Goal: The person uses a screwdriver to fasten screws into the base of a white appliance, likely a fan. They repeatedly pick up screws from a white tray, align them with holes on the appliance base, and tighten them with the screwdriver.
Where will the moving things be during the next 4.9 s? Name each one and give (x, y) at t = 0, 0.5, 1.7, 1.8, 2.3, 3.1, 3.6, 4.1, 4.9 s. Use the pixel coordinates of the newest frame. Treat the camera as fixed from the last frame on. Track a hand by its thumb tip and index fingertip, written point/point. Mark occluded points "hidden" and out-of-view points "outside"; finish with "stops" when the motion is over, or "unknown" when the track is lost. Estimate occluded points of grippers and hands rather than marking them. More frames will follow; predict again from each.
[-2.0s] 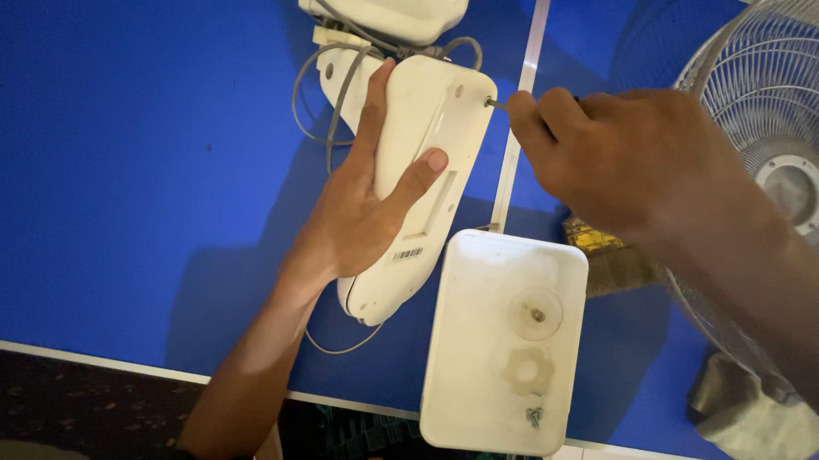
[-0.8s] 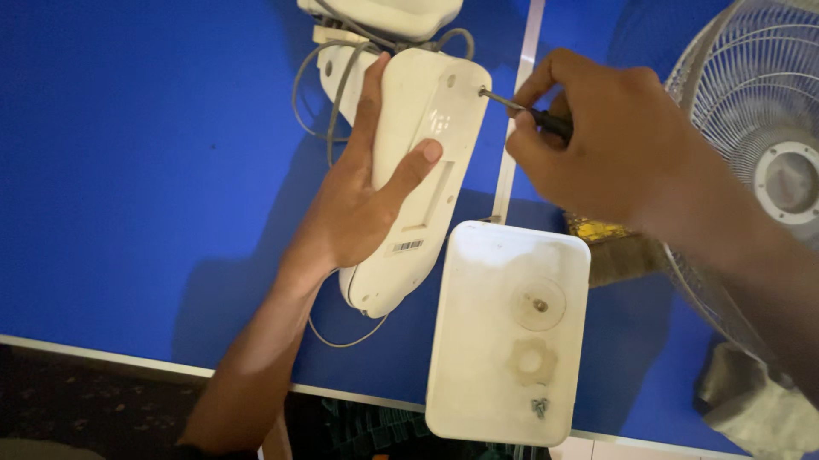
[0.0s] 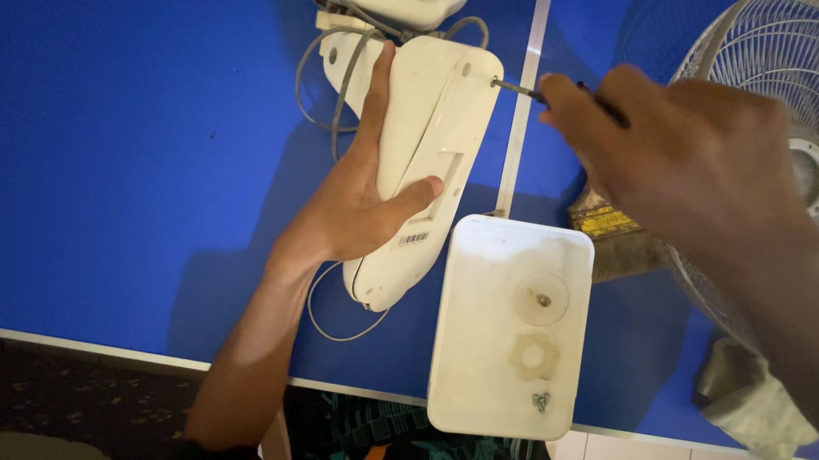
black-handled screwdriver: (557, 100) (555, 97) (559, 117) (556, 116) (566, 112) (573, 108) (583, 315) (597, 362) (606, 364)
white fan body with motor and cord: (416, 121) (417, 121) (423, 127) (424, 125) (422, 126) (424, 117) (444, 129) (419, 162) (419, 162)
small metal screw: (495, 82) (497, 82) (504, 89) (505, 89) (503, 90) (533, 47) stops
left hand: (436, 183)/(378, 53) (436, 186)/(386, 49) (442, 190)/(395, 54) (441, 190)/(394, 53) (439, 192)/(391, 59) (450, 176)/(399, 45) (459, 210)/(427, 123) (527, 344)/(544, 309) (524, 389)/(543, 363)
right hand: (562, 125)/(565, 88) (544, 115)/(564, 90) (558, 137)/(588, 111) (564, 143)/(594, 121) (563, 116)/(566, 127) (579, 110)/(579, 132) (564, 335)/(587, 338) (565, 365)/(580, 362) (570, 356)/(596, 381)

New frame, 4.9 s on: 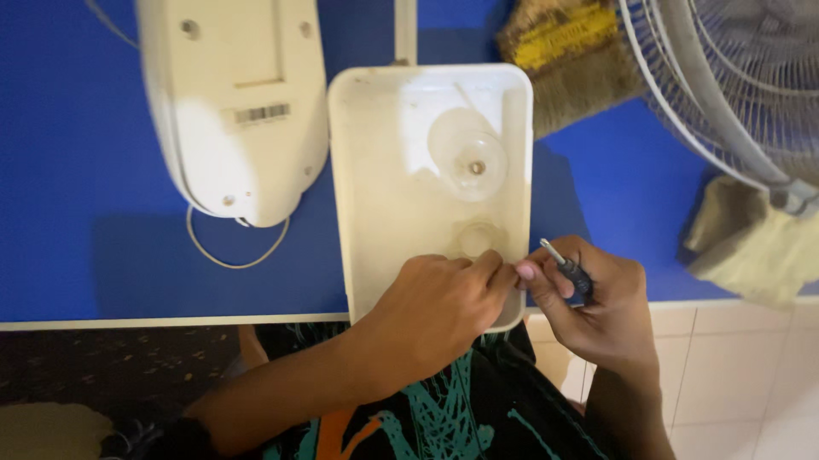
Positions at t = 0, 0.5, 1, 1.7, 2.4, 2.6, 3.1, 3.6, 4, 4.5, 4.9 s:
black-handled screwdriver: (568, 268) (584, 101) hidden outside outside outside outside outside outside outside outside
white fan body with motor and cord: (233, 51) (233, 51) (233, 51) outside outside outside outside outside outside outside outside
small metal screw: hidden (405, 208) hidden outside outside outside outside outside outside outside outside
left hand: (474, 310)/(494, 276) (425, 223)/(403, 182) unknown
right hand: (523, 265)/(555, 290) (491, 143)/(552, 164) outside outside outside outside outside outside outside outside outside

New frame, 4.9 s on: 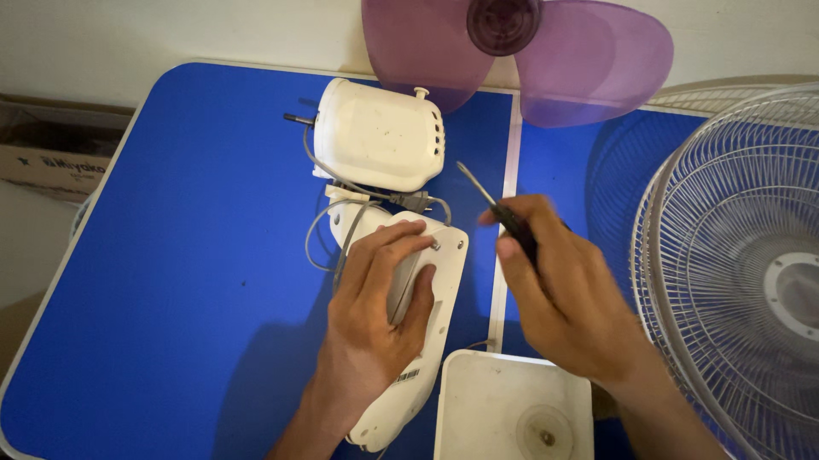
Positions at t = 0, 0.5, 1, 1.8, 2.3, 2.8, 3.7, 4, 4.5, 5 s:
black-handled screwdriver: (503, 215) (499, 273) (494, 272) (490, 262) (499, 269) (502, 270) (495, 269) (496, 266) (499, 267) (491, 272)
right hand: (504, 240)/(497, 220) (519, 302)/(502, 264) (508, 301)/(497, 259) (498, 289)/(493, 262) (493, 291)/(512, 265) (512, 289)/(532, 250) (517, 288)/(530, 262) (520, 305)/(528, 259) (520, 298)/(547, 273) (511, 277)/(542, 294)

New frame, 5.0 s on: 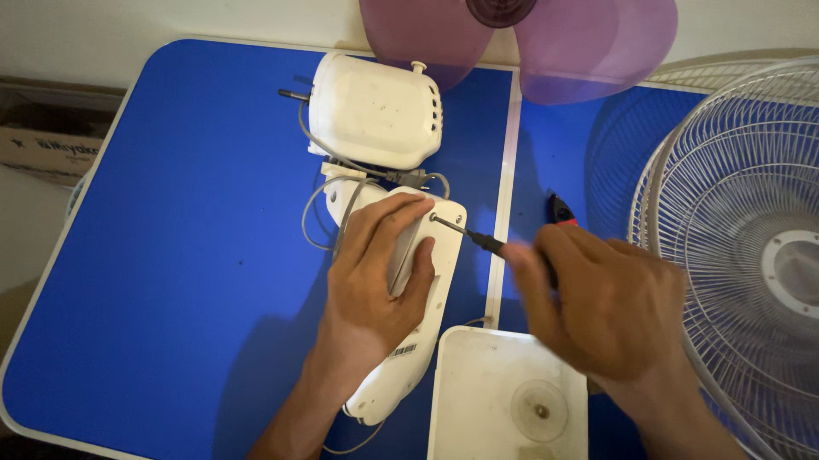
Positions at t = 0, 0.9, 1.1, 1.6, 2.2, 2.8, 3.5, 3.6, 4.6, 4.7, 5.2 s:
black-handled screwdriver: (495, 247) (493, 248) (496, 247) (492, 249) (491, 245) (489, 245) (482, 242) (477, 244) (491, 240) (493, 236) (479, 236)
right hand: (515, 251)/(547, 270) (507, 253)/(529, 263) (489, 269)/(525, 246) (485, 266)/(500, 241) (484, 264)/(503, 243) (482, 257)/(498, 247) (497, 267)/(492, 237) (498, 266)/(483, 232) (480, 257)/(500, 225) (494, 247)/(513, 226) (523, 272)/(492, 230)

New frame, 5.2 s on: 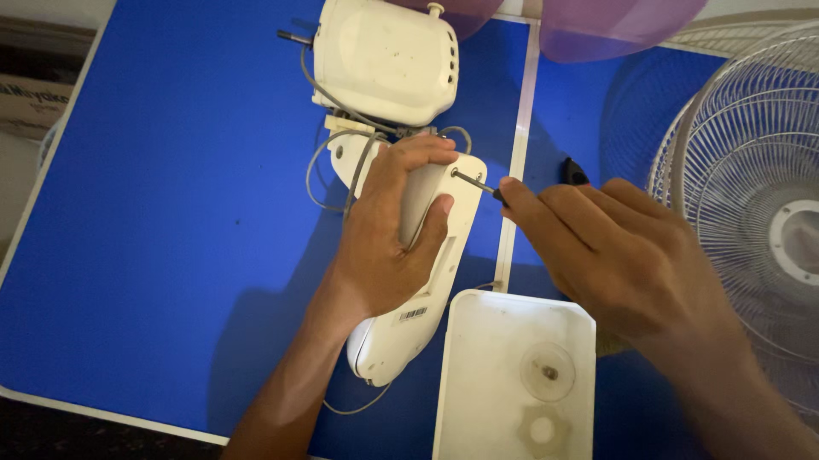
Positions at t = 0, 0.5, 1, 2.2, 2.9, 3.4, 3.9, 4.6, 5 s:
black-handled screwdriver: (504, 198) (506, 199) (520, 193) (510, 196) (509, 193) (511, 182) (516, 189) (505, 185) (504, 189)
right hand: (548, 237)/(521, 191) (506, 219)/(514, 193) (513, 198)/(508, 196) (519, 232)/(538, 202) (510, 199)/(529, 202) (530, 173)/(528, 227) (525, 217)/(549, 186) (501, 201)/(528, 201) (518, 190)/(514, 216)

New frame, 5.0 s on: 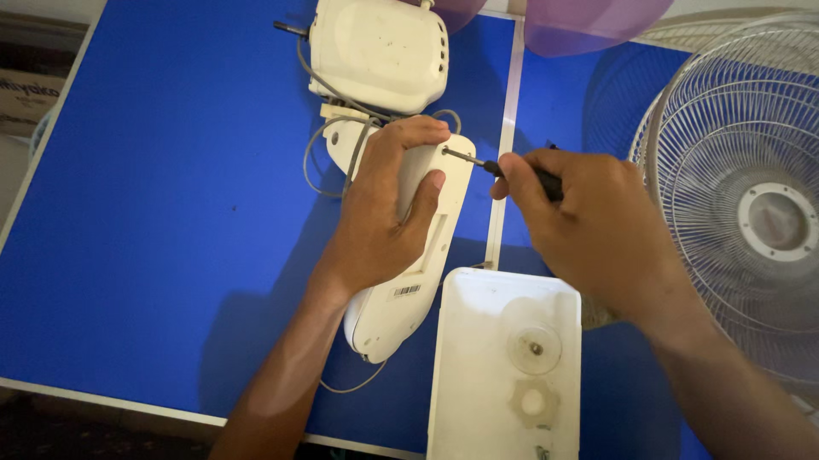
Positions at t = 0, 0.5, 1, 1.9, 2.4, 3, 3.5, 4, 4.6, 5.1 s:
black-handled screwdriver: (499, 170) (507, 171) (503, 167) (500, 170) (544, 249) (613, 352) (615, 383) (633, 347) (518, 215) (475, 204)
white fan body with motor and cord: (394, 161) (398, 160) (399, 159) (394, 160) (463, 211) stops
small metal screw: (445, 149) (448, 149) (449, 148) (443, 149) (453, 134) stops
small metal screw: hidden hidden hidden hidden hidden hidden hidden (576, 366) (466, 275) (421, 227)
left hand: (436, 174)/(438, 131) (439, 175)/(440, 131) (437, 174)/(442, 132) (437, 170)/(438, 131) (456, 183)/(475, 146) (554, 434)/(570, 414) (543, 442)/(544, 427) (564, 377)/(565, 357) (460, 276)/(456, 264) (429, 254)/(401, 198)
right hand: (512, 169)/(508, 196) (505, 186)/(523, 162) (500, 186)/(519, 175) (515, 155)/(500, 200) (557, 262)/(549, 257) (634, 355)/(607, 377) (639, 383)/(610, 407) (585, 360)/(623, 369) (473, 264)/(516, 258) (430, 233)/(472, 236)

